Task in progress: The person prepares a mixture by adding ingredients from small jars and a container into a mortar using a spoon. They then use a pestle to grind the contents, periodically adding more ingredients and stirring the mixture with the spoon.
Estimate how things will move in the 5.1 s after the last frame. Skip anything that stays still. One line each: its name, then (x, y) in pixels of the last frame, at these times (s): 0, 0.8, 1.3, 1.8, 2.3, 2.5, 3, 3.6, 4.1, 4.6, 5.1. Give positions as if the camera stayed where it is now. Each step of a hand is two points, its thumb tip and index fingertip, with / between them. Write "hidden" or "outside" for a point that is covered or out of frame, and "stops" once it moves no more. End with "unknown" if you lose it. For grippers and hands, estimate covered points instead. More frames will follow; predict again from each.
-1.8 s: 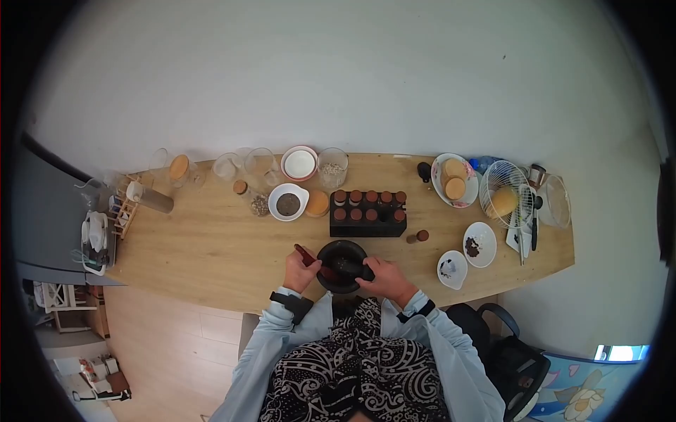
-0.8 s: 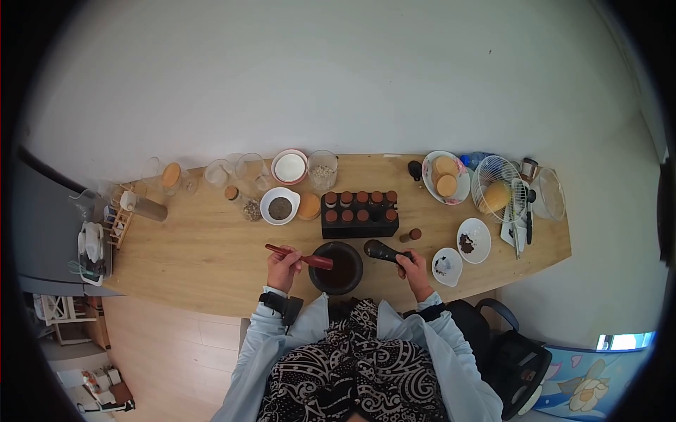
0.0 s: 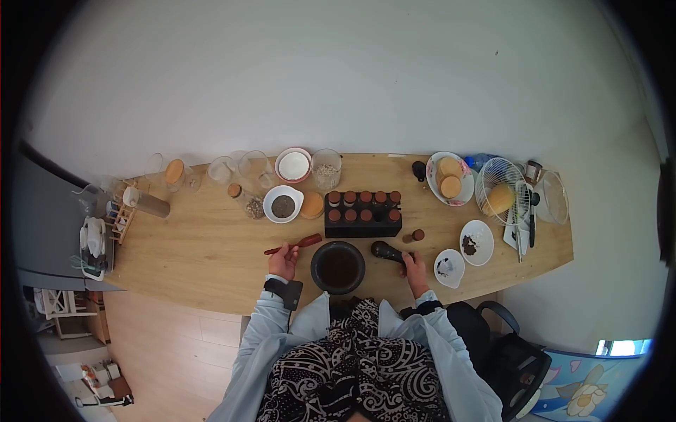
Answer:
clear glass spice tube: (409, 238) (409, 238) (409, 238) (409, 238) (409, 238) (409, 238) (409, 238) (385, 248) (329, 259) (328, 264) (326, 269)
brown wooden tube stopper: (418, 234) (418, 234) (418, 234) (418, 234) (418, 234) (418, 234) (418, 234) (409, 236) (349, 249) (346, 254) (345, 259)
right hand: (404, 253)/(403, 256) (402, 254)/(410, 248) (402, 256)/(412, 248) (399, 266)/(402, 253) (397, 264)/(402, 252) (397, 264)/(402, 253) (414, 237)/(420, 227) (396, 247)/(397, 234) (345, 254)/(348, 244) (340, 262)/(340, 247) (340, 271)/(337, 254)

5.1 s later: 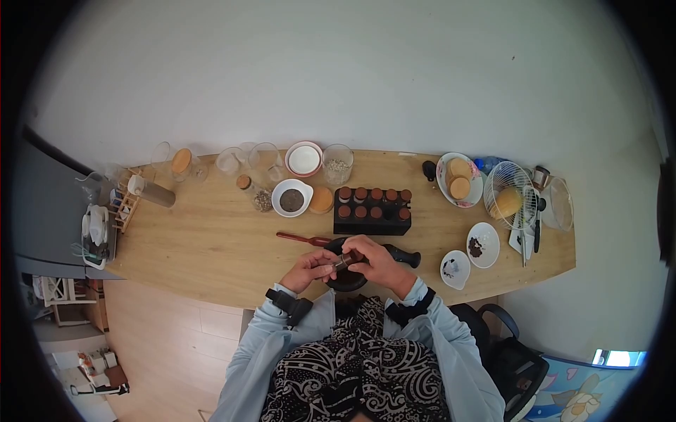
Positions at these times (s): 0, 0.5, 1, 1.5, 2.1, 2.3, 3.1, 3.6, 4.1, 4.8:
clear glass spice tube: (334, 266) (333, 272) (329, 269) (330, 265) (332, 266) (334, 266) (331, 262) (330, 251) (337, 257) (335, 245)
brown wooden tube stopper: (354, 256) (356, 263) (366, 253) (366, 259) (364, 258) (364, 258) (364, 258) (368, 255) (370, 250) (417, 239)
left hand: (330, 267)/(339, 261) (330, 266)/(337, 268) (327, 266)/(333, 267) (329, 273)/(331, 258) (336, 274)/(338, 259) (338, 274)/(342, 259) (336, 273)/(336, 257) (324, 262)/(318, 249) (330, 267)/(329, 251) (324, 257)/(329, 240)
right hand: (349, 268)/(347, 251) (355, 273)/(349, 258) (362, 266)/(359, 249) stops

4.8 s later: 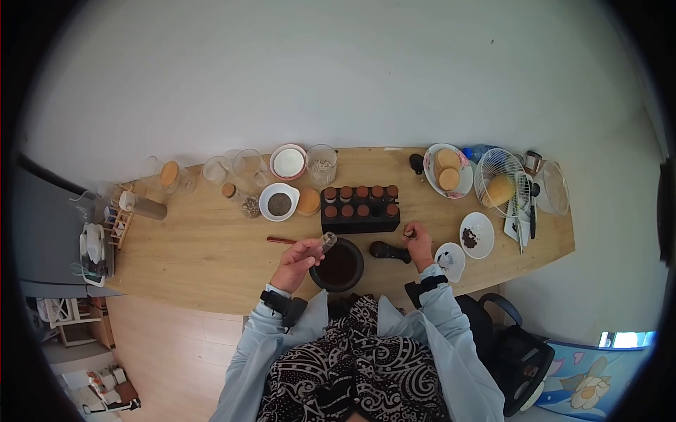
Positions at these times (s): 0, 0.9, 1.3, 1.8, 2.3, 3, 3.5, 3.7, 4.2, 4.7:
black pestle: (390, 252) (390, 252) (390, 252) (390, 252) (387, 249) (366, 271) (278, 279) (265, 279) (272, 270) (278, 279)
clear glass spice tube: (323, 246) (363, 254) (400, 239) stops
left hand: (312, 259)/(316, 241) (342, 265)/(349, 246) (302, 252)/(304, 243) (303, 255)/(305, 248) (309, 259)/(310, 251) stops
right hand: (402, 238)/(407, 232) (374, 260)/(377, 244) (397, 240)/(403, 230) (395, 247)/(406, 230) (394, 264)/(402, 249) (395, 286)/(398, 271) (353, 278)/(335, 263) (348, 280)/(331, 263) stops

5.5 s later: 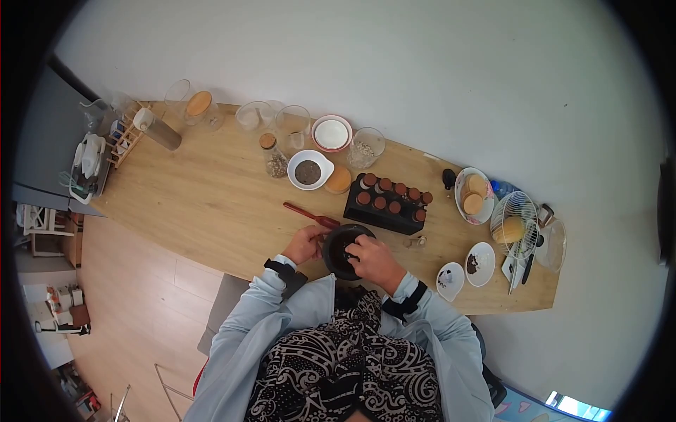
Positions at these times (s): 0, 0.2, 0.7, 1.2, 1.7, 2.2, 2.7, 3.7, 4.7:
left hand: (320, 238)/(331, 233) (319, 238)/(330, 234) (327, 241)/(332, 234) (327, 240)/(331, 234) (327, 240)/(331, 232) (326, 240)/(331, 233) (327, 240)/(331, 232) (327, 240)/(330, 233) (343, 228)/(345, 223)

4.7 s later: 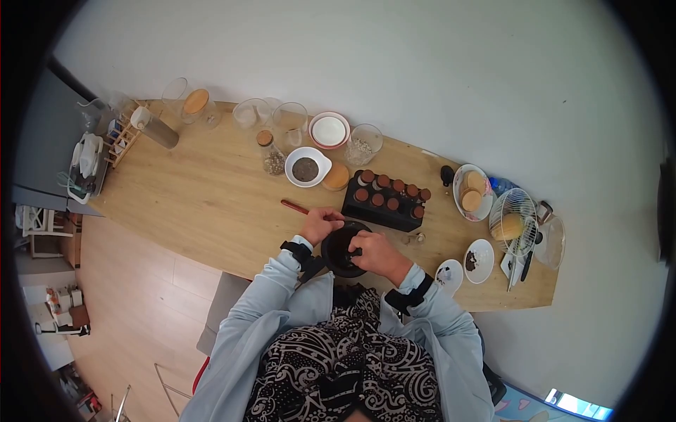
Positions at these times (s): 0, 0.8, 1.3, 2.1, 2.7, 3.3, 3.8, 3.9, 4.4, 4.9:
right hand: (357, 260)/(354, 250) (356, 247)/(356, 240) (357, 245)/(357, 237) (357, 261)/(356, 251) (356, 262)/(354, 252) (358, 260)/(358, 251) (358, 263)/(356, 253) (363, 255)/(362, 247) (363, 257)/(361, 251) (359, 260)/(357, 251)

